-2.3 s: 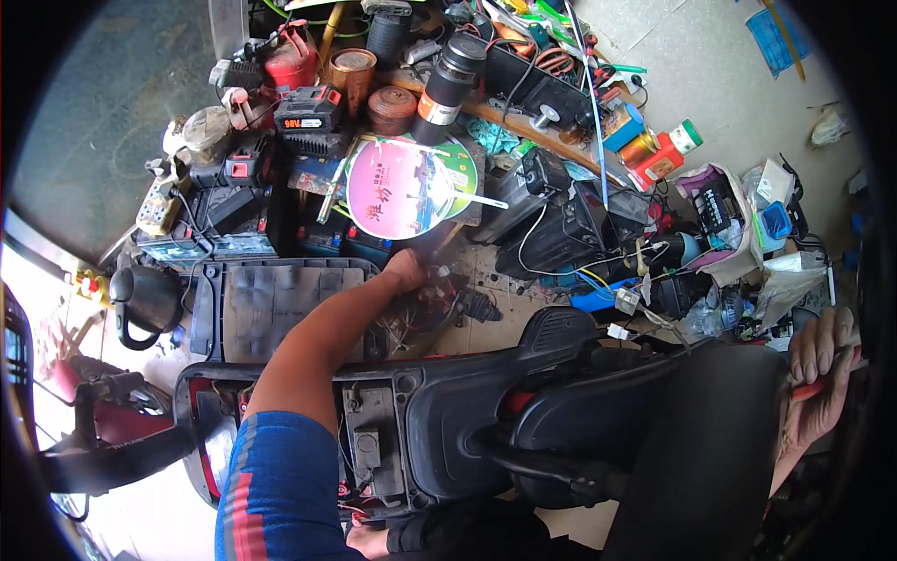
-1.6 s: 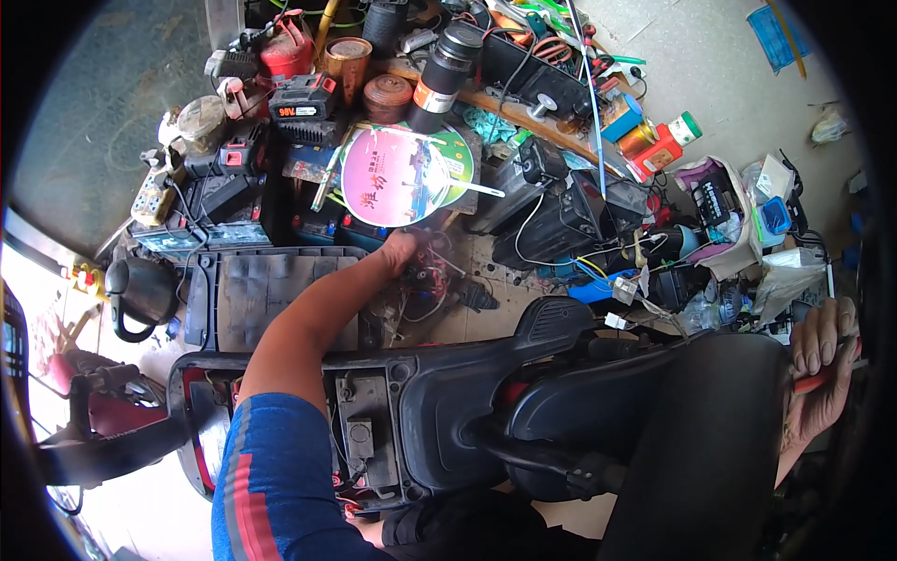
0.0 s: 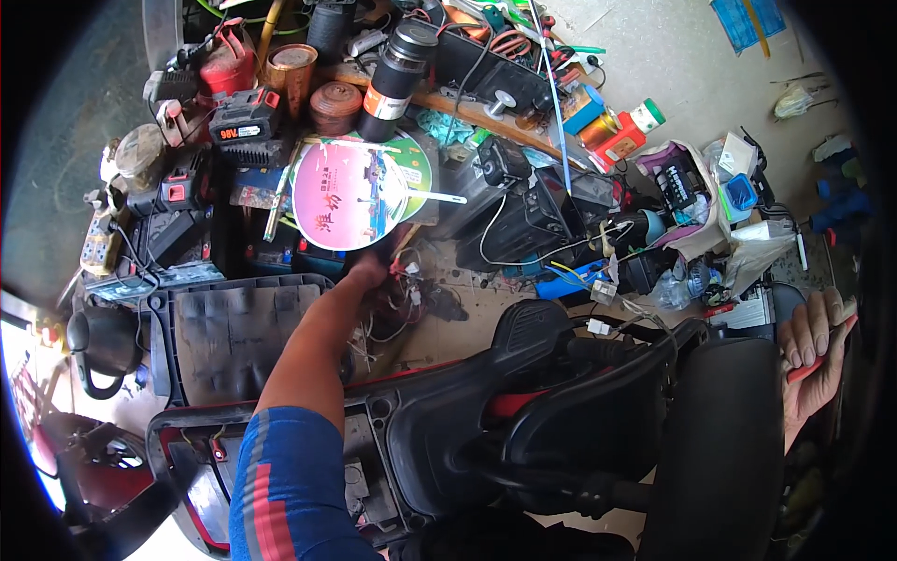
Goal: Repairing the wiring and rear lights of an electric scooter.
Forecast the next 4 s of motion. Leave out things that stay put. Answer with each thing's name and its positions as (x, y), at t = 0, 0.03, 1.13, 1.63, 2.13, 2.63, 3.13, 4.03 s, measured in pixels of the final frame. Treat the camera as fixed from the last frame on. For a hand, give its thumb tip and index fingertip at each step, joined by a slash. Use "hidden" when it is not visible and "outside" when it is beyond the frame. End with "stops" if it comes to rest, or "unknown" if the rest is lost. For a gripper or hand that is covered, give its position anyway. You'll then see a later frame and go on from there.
red-handled cutting pliers: (821, 359) (819, 359) (816, 362) (827, 361) (828, 348) (830, 347) (829, 340) (817, 326)
left hand: (386, 265)/(383, 256) (384, 265)/(384, 255) (397, 251)/(392, 237) (397, 233)/(393, 214) (401, 248)/(398, 230) (402, 251)/(399, 234) (404, 253)/(402, 236) (397, 303)/(401, 283)
right hand: (842, 321)/(833, 322) (842, 320)/(832, 321) (841, 317)/(834, 315) (848, 325)/(841, 333) (842, 320)/(835, 321) (840, 320)/(836, 320) (839, 315)/(834, 316) (825, 301)/(809, 283)

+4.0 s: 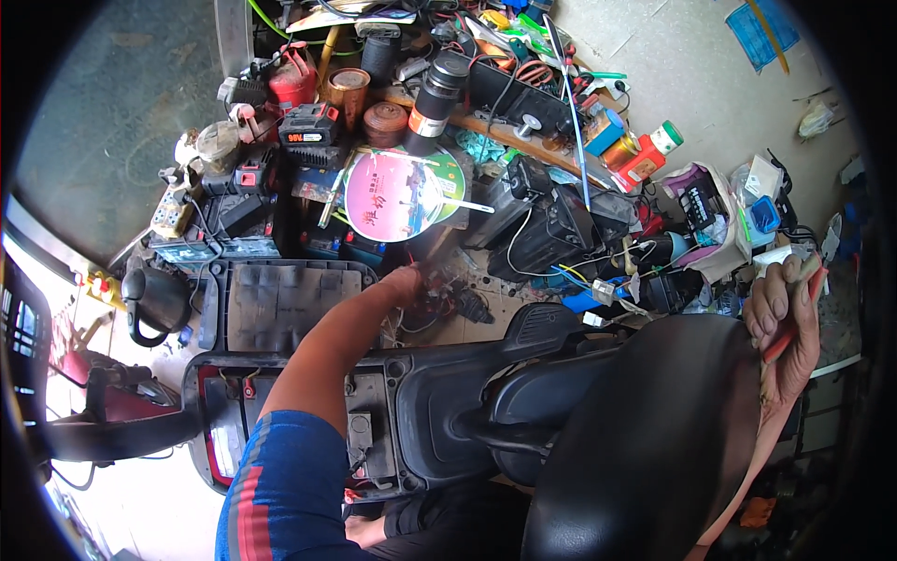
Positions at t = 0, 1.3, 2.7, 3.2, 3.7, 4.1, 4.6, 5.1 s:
red-handled cutting pliers: (799, 311) (795, 315) (804, 304) (802, 297) (796, 273) (824, 312) outside outside
grey power plug with short cable: hidden hidden hidden hidden hidden hidden (642, 560) outside
black socket with red and black wires: hidden hidden hidden hidden (406, 315) (323, 345) outside outside
left hand: (423, 300)/(428, 283) (453, 304)/(452, 295) (422, 275)/(420, 258) (436, 257)/(431, 250) (411, 272)/(424, 266) (300, 254)/(294, 266) outside outside
right hand: (805, 284)/(788, 269) (799, 284)/(788, 266) (805, 290)/(796, 280) (802, 283)/(788, 273) (785, 265)/(772, 252) (829, 303)/(819, 276) outside outside

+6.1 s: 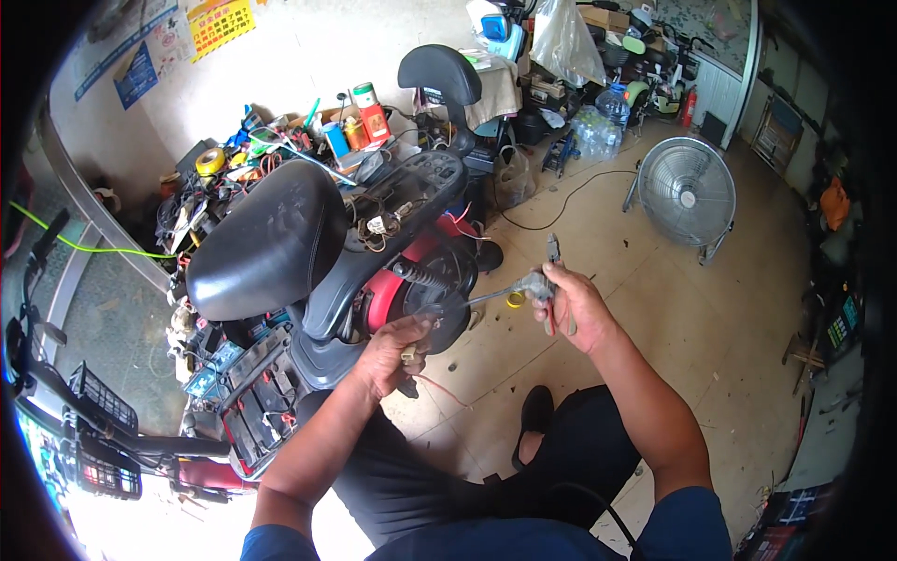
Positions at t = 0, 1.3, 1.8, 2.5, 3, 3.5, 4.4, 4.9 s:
red-handled cutting pliers: (555, 278) (547, 239) (540, 232) (535, 249) (535, 246) (549, 240) (500, 250) (506, 260)
grey power plug with short cable: (527, 286) (526, 248) (519, 239) (512, 257) (518, 268) (527, 257) (469, 274) (478, 276)
black socket with red and black wires: (412, 365) hidden hidden hidden hidden hidden (472, 307) (485, 303)
left hand: (426, 326)/(438, 322) (484, 413)/(485, 415) (509, 409)/(504, 409) (499, 524)/(497, 519) (545, 505)/(539, 501) (531, 347)/(518, 345) (472, 288)/(476, 273) (487, 286)/(491, 275)
right hand: (548, 271)/(537, 277) (543, 229)/(536, 246) (532, 222)/(526, 241) (531, 252)/(513, 258) (537, 265)/(521, 264) (534, 239)/(529, 254) (486, 274)/(487, 265) (496, 270)/(496, 254)

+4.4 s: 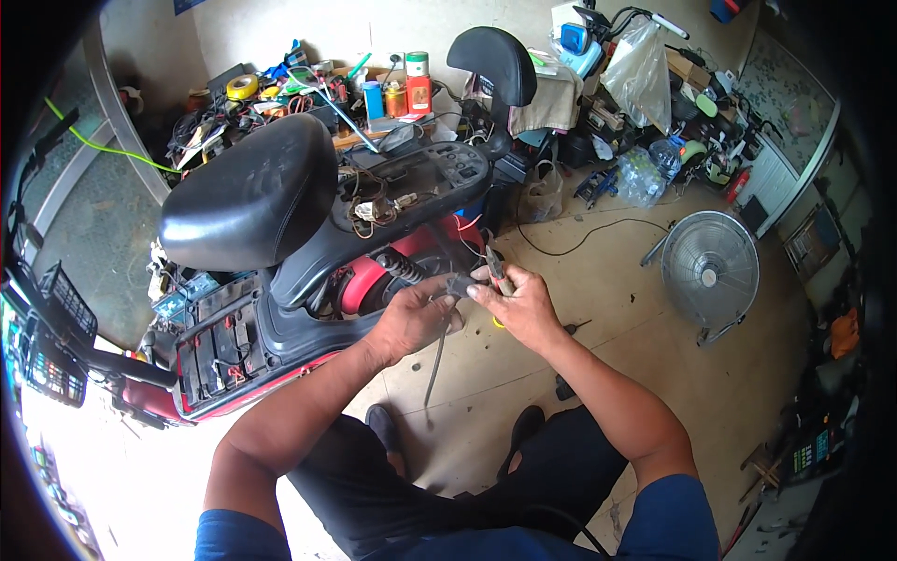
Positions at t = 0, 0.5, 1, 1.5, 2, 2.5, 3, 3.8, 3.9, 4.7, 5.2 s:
red-handled cutting pliers: (498, 272) (500, 286) (500, 278) (467, 335) (480, 321) (470, 374) (518, 307) (538, 292) (542, 283) (534, 297) (519, 307)
grey power plug with short cable: (457, 288) (465, 293) (461, 278) (431, 256) (416, 238) (451, 226) (383, 209) (435, 255) (432, 263) (149, 325) (244, 233)
black socket with red and black wires: (448, 323) (464, 322) (430, 350) (428, 352) (432, 355) (441, 366) (480, 315) (493, 298) (499, 292) (516, 306) hidden
left hand: (454, 304)/(465, 288) (471, 306)/(481, 295) (461, 285)/(473, 277) (430, 269)/(440, 265) (435, 279)/(448, 265) (448, 275)/(471, 266) (398, 256)/(418, 243) (439, 290)/(451, 290) (433, 291)/(442, 291) (166, 321)/(164, 309) (251, 239)/(250, 235)
right hand: (474, 294)/(479, 283) (486, 293)/(492, 276) (481, 291)/(488, 277) (451, 355)/(448, 344) (460, 326)/(459, 337) (450, 349)/(443, 357) (502, 295)/(495, 304) (512, 289)/(497, 286) (520, 286)/(506, 282) (520, 274)/(518, 280) (541, 298)/(534, 316)

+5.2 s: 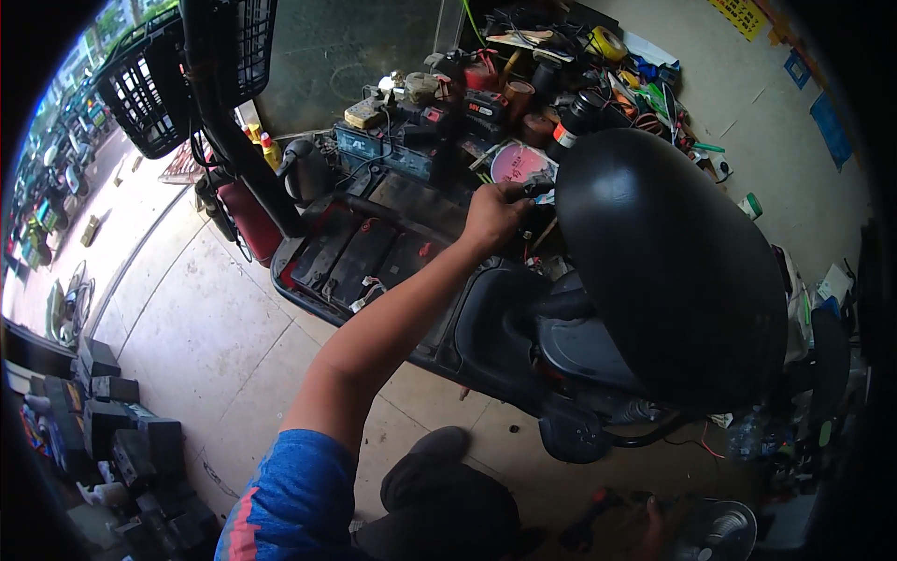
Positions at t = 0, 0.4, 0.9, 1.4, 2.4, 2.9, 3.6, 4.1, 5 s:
red-handled cutting pliers: (657, 511) (648, 511) (636, 510) outside (671, 529) (662, 529) (640, 533) (634, 532) (676, 510)
black socket with red and black wires: hidden hidden hidden (701, 532) (616, 532) (608, 541) (641, 515) (623, 512) (605, 522)
left hand: (533, 205)/(531, 197) (503, 205)/(504, 194) (534, 461)/(542, 447) (680, 539)/(677, 522) (641, 530)/(634, 528) (629, 537)/(626, 536) (661, 495)/(673, 489) (658, 479)/(663, 471) (649, 511)/(637, 511)
right hand: (657, 500)/(641, 507) (648, 491)/(629, 501) (629, 507)/(619, 503) outside/(669, 553) (663, 523)/(658, 516) (654, 523)/(652, 516) (655, 518)/(631, 515) (628, 525)/(618, 524) (677, 506)/(679, 488)

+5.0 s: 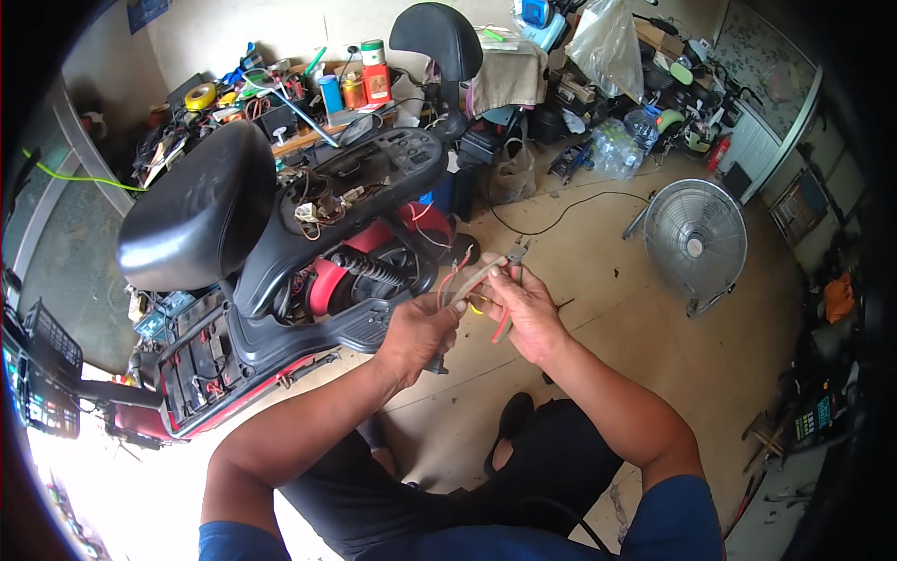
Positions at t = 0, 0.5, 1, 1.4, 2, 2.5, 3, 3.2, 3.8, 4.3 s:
red-handled cutting pliers: (507, 273) (519, 273) (502, 286) (532, 258) (522, 251) (511, 263) (519, 259) (508, 269) (486, 290) (485, 284)
black socket with red and black wires: (437, 353) (444, 362) (433, 356) (423, 350) (435, 345) (432, 337) (442, 327) (432, 327) (440, 282) (445, 276)
left hand: (464, 305)/(463, 315) (473, 312)/(471, 328) (476, 316)/(479, 300) (446, 283)/(465, 283) (462, 303)/(475, 306) (465, 306)/(472, 305) (464, 302)/(470, 300) (453, 295)/(456, 293) (453, 290)/(457, 285) (451, 292)/(459, 286)
right hand: (494, 271)/(484, 259) (500, 263)/(492, 281) (487, 278)/(473, 300) (500, 274)/(489, 274) (495, 268)/(488, 272) (487, 286)/(499, 296) (495, 277)/(493, 289) (496, 285)/(494, 279) (496, 305)/(495, 281) (482, 294)/(498, 290)

